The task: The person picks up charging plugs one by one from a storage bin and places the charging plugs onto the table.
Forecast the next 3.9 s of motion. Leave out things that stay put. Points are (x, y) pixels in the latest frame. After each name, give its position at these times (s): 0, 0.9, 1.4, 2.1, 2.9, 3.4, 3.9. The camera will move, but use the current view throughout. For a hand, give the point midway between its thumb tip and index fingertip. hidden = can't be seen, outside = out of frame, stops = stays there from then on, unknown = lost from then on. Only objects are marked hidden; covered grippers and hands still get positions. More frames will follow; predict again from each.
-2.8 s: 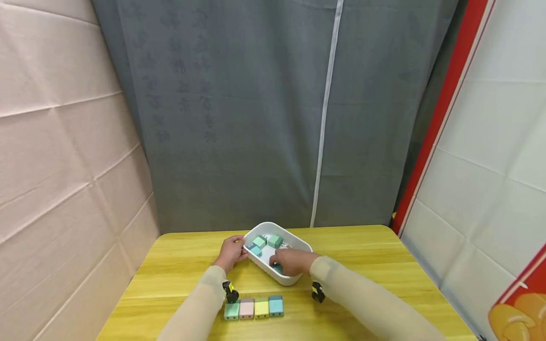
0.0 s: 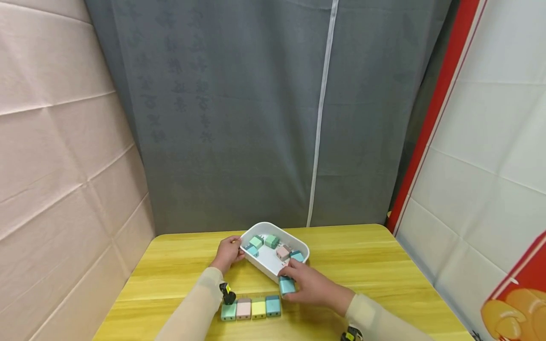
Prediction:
blue charging plug: (287, 286) (287, 298) (287, 301) stops
right hand: (280, 292) (280, 304) (281, 307) (281, 309) (280, 310) (280, 303) (285, 273)

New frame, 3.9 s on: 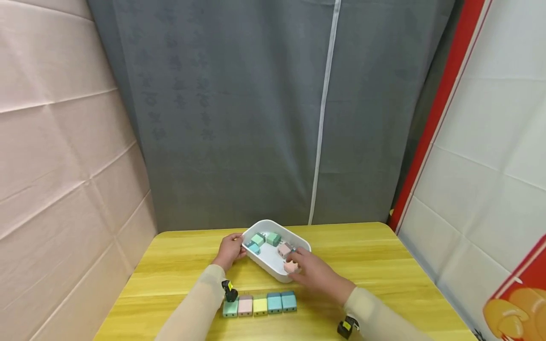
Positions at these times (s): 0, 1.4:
right hand: (287, 271) (280, 257)

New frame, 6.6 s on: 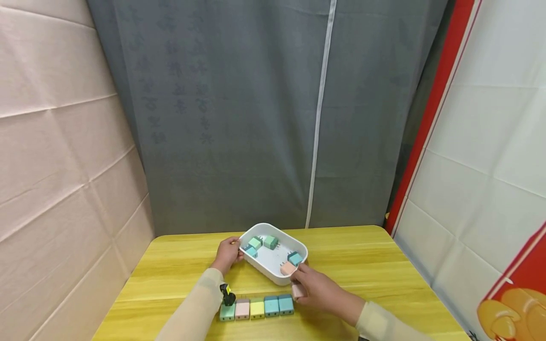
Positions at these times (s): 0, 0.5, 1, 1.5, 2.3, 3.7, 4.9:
pink charging plug: (297, 291) (297, 296) (298, 300) stops
right hand: (293, 294) (293, 300) (294, 304) (293, 307) (293, 307) (288, 259) (289, 265)

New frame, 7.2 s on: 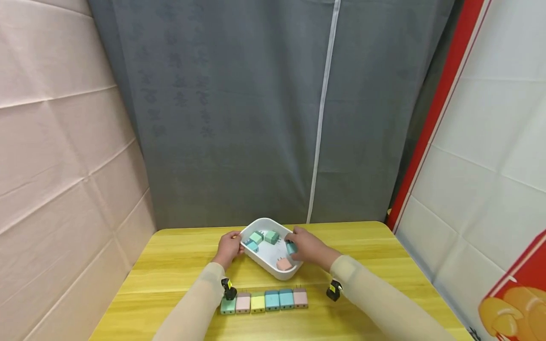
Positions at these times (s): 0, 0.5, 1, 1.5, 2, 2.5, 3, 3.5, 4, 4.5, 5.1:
blue charging plug: (292, 247) (296, 255) (304, 263) (309, 274) (312, 283) (313, 289) (313, 294) stops
right hand: (287, 253) (291, 260) (299, 268) (303, 279) (307, 290) (309, 295) (310, 301) (309, 302) (308, 302) (307, 301) (306, 280)

